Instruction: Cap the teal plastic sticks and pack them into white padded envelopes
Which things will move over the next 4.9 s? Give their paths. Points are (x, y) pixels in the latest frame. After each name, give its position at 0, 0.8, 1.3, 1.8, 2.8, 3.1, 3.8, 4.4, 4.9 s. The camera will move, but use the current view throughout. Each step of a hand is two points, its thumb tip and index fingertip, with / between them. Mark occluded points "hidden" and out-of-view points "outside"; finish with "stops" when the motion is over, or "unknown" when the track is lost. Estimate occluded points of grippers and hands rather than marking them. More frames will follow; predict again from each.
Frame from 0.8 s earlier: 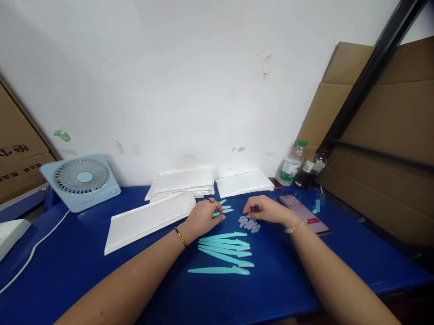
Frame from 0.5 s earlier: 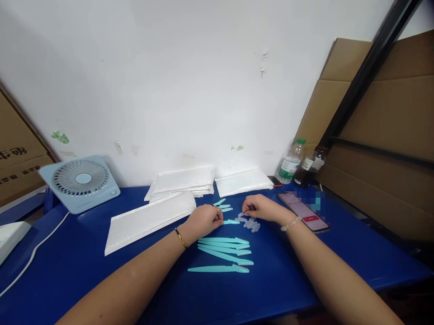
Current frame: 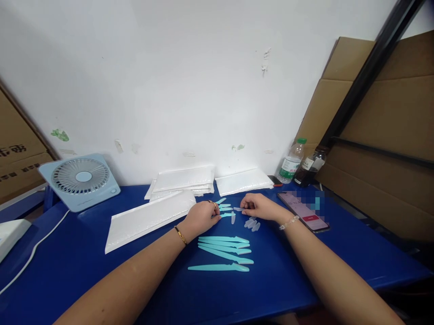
teal plastic stick: (224, 238) (224, 238) (225, 222) (225, 222) (226, 222) (226, 221) hidden hidden hidden
teal plastic stick: (224, 243) (224, 243) (224, 243) (224, 243) (224, 243) (224, 243) (226, 243) (226, 221) (227, 221)
left hand: (220, 218)/(217, 217) (225, 218)/(221, 215) (222, 224)/(218, 223) (222, 225)/(218, 225) (222, 225)/(218, 225) (223, 225)/(219, 225) (230, 239)/(227, 233) (223, 223)/(220, 224) (223, 223)/(220, 224)
right hand: (244, 212)/(243, 210) (234, 220)/(229, 221) (241, 219)/(238, 219) (245, 213)/(237, 217) (250, 211)/(243, 209) (244, 219)/(244, 218) (259, 218)/(257, 215) (248, 214)/(247, 216) (245, 218)/(244, 219)

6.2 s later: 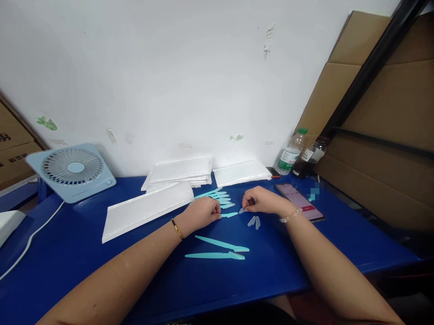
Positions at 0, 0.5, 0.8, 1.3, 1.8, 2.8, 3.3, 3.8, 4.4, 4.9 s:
teal plastic stick: (223, 244) (223, 244) (224, 241) (224, 218) (225, 218) hidden hidden hidden hidden hidden
teal plastic stick: (215, 255) (215, 255) (215, 255) (215, 255) (215, 255) (225, 225) (225, 224) (225, 223) (223, 215) hidden
bundle of teal plastic sticks: hidden hidden (214, 199) (214, 199) (214, 199) (214, 199) (214, 199) (214, 199) (219, 202) (224, 211)
clear plastic cap: (258, 222) (258, 222) (258, 222) (258, 222) (258, 222) (242, 217) (243, 222) (242, 221) (233, 215) hidden
clear plastic cap: (252, 221) (252, 221) (248, 223) (238, 211) (241, 215) hidden hidden hidden hidden hidden
left hand: (220, 217)/(217, 217) (219, 212)/(218, 210) (227, 240)/(225, 234) (221, 221)/(218, 219) (221, 221)/(217, 219) (223, 228)/(220, 227) (222, 228)/(220, 226) (223, 228)/(220, 226) (224, 221)/(214, 191) (219, 216)/(218, 214)
right hand: (246, 210)/(245, 211) (237, 208)/(236, 208) (251, 223)/(250, 219) (244, 211)/(244, 212) (245, 214)/(244, 214) (247, 219)/(247, 218) (248, 226)/(249, 220) (248, 225)/(248, 223) (237, 218)/(238, 216) (230, 217)/(226, 211)

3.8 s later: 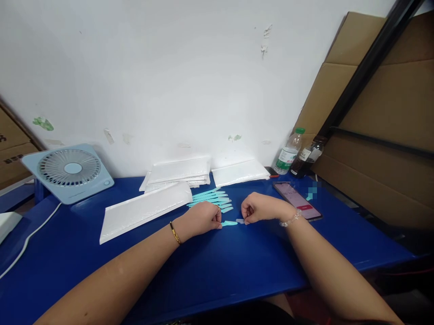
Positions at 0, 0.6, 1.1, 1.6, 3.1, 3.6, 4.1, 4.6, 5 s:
white padded envelope: (145, 211) (145, 211) (145, 211) (145, 211) (180, 201) (172, 209) (170, 177) (238, 172) (241, 174)
white padded envelope: (240, 172) (240, 172) (240, 172) (240, 172) (240, 172) (240, 172) (240, 172) (240, 172) (237, 202)
bundle of teal plastic sticks: (212, 200) (217, 202) (222, 211) (219, 211) (204, 174) hidden hidden hidden hidden
clear plastic cap: (240, 220) (231, 214) hidden hidden hidden hidden hidden hidden hidden
left hand: (221, 228)/(219, 226) (222, 220)/(213, 191) (218, 216)/(216, 213) (214, 219)/(213, 199) (189, 212)/(194, 187) (166, 195)/(189, 183) (172, 183)/(188, 182) (170, 182)/(182, 181) (208, 231)/(207, 194)
right hand: (246, 225)/(247, 222) (235, 217)/(236, 216) (228, 216)/(224, 211) (227, 213)/(224, 208) (215, 174)/(211, 170) (179, 172)/(175, 160) (196, 153)/(197, 155) (220, 174)/(218, 163) (223, 217)/(215, 195)

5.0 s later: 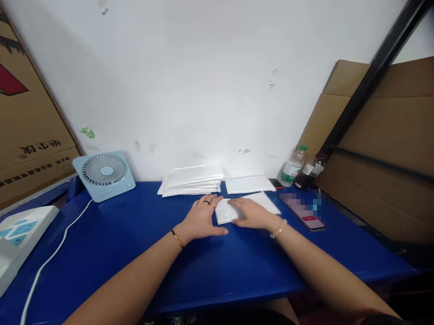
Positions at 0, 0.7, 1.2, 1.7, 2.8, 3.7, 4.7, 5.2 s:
white padded envelope: (251, 207) (252, 211) (244, 211) (236, 202) (181, 209) stops
bundle of teal plastic sticks: hidden hidden hidden (248, 213) (239, 222) (240, 231) stops
left hand: (226, 231)/(223, 199) (230, 235)/(225, 202) (206, 207)/(217, 192) (205, 198)/(212, 181) (221, 225)/(220, 210) (226, 213)/(225, 215) (225, 211)/(221, 208) (231, 220)/(227, 221)
right hand: (236, 221)/(229, 200) (254, 198)/(255, 194) (252, 198)/(251, 195) (242, 228)/(233, 203) (251, 219)/(245, 209) (243, 214)/(243, 214) (248, 209)/(250, 209) (243, 220)/(246, 220)

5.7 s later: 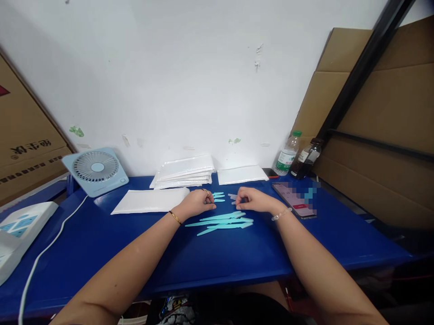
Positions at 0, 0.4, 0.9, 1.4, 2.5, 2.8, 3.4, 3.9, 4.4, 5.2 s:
teal plastic stick: hidden (221, 233) (221, 233) (221, 233) (221, 233) (221, 233) (223, 213) (216, 201) hidden hidden
teal plastic stick: hidden hidden hidden (236, 226) (236, 226) (236, 226) (236, 226) (236, 226) (225, 217) (218, 208)
left hand: (216, 207)/(212, 204) (217, 212)/(215, 214) (219, 215)/(215, 212) (215, 205)/(213, 208) (211, 209)/(210, 212) (210, 203)/(207, 203) (220, 217)/(217, 215) (214, 208)/(211, 203) (219, 218)/(219, 219) (232, 232)/(228, 229)
right hand: (237, 207)/(238, 206) (234, 211)/(236, 209) (240, 221)/(241, 215) (235, 208)/(238, 204) (224, 209)/(227, 211) (235, 199)/(235, 197) (230, 214)/(229, 212) (244, 212)/(244, 208) (237, 217)/(238, 217) (244, 203)/(244, 205)

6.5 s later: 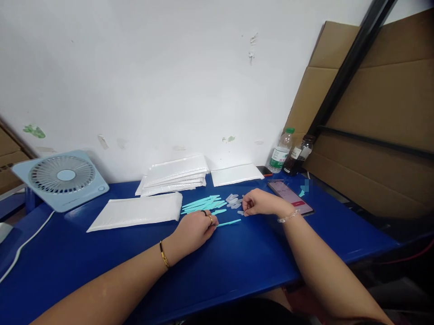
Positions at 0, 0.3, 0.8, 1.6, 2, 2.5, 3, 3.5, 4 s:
left hand: (213, 226)/(214, 231) (216, 230)/(215, 233) (216, 228)/(211, 234) (216, 225)/(214, 223) (211, 219)/(209, 221) (212, 221)/(210, 224) (212, 218)/(210, 215) (204, 208)/(202, 212) (215, 209)/(212, 216)
right hand: (246, 216)/(247, 214) (249, 220)/(249, 218) (248, 220)/(247, 219) (240, 209)/(238, 210) (236, 214)/(237, 213) (227, 220)/(229, 218) (236, 203)/(232, 202) (250, 200)/(249, 201) (240, 193)/(235, 191)

